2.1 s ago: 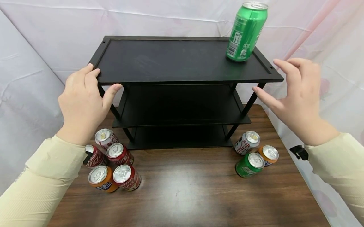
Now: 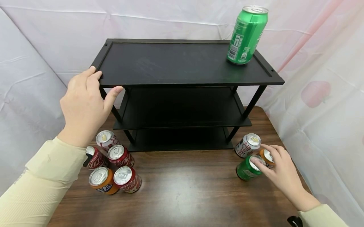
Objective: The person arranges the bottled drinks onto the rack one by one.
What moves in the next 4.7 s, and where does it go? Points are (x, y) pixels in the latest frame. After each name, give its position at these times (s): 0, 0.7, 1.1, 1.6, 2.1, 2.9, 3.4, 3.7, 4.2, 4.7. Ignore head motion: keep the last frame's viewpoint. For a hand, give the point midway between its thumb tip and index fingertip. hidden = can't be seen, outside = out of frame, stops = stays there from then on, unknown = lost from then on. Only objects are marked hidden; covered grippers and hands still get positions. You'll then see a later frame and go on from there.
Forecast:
right hand: (257, 155) (255, 162) (252, 164) (250, 165) (248, 167) (248, 166) (248, 167) (248, 167) (250, 166) (253, 164)

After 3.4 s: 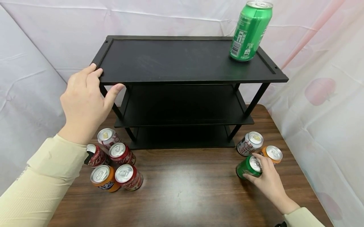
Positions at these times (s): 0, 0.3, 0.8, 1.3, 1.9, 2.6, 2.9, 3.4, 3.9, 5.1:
green Sprite can: (249, 167) (248, 167) (249, 166) (251, 165) (253, 161) (254, 154) (255, 150) (257, 146) (258, 142) (265, 130)
right hand: (250, 166) (250, 166) (252, 165) (255, 163) (257, 159) (259, 151) (260, 147) (262, 142) (264, 137) (271, 121)

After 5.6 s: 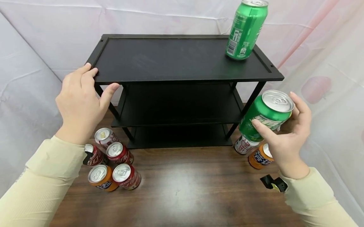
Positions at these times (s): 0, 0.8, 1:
green Sprite can: (266, 116) (265, 71) (260, 56)
right hand: (271, 107) (274, 56) (270, 37)

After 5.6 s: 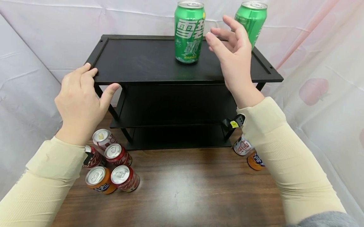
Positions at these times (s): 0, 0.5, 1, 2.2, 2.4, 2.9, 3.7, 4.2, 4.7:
right hand: (217, 25) (224, 40) (240, 59) (252, 111) (254, 115) (257, 128) (264, 142) (263, 148) (263, 149)

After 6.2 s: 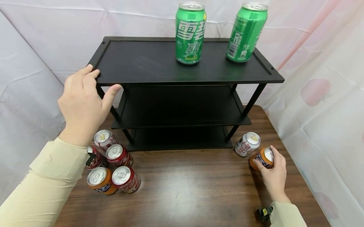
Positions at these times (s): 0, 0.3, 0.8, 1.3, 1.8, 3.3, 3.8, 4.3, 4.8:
orange Fanta can: (262, 160) (262, 161) (262, 163) (260, 164) (260, 163) (259, 161) (258, 160) (258, 157) (258, 151)
right hand: (265, 154) (265, 157) (263, 160) (261, 162) (262, 161) (262, 159) (261, 157) (263, 154) (265, 148)

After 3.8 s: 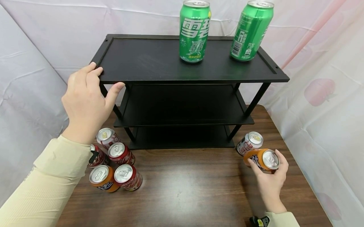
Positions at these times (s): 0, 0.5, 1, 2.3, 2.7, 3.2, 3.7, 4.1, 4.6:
orange Fanta can: (262, 160) (262, 157) (263, 151) (262, 144) (261, 141) (257, 134) (255, 126) (252, 120) (242, 110)
right hand: (264, 157) (266, 154) (268, 147) (270, 131) (267, 125) (263, 118) (260, 107) (260, 98) (247, 88)

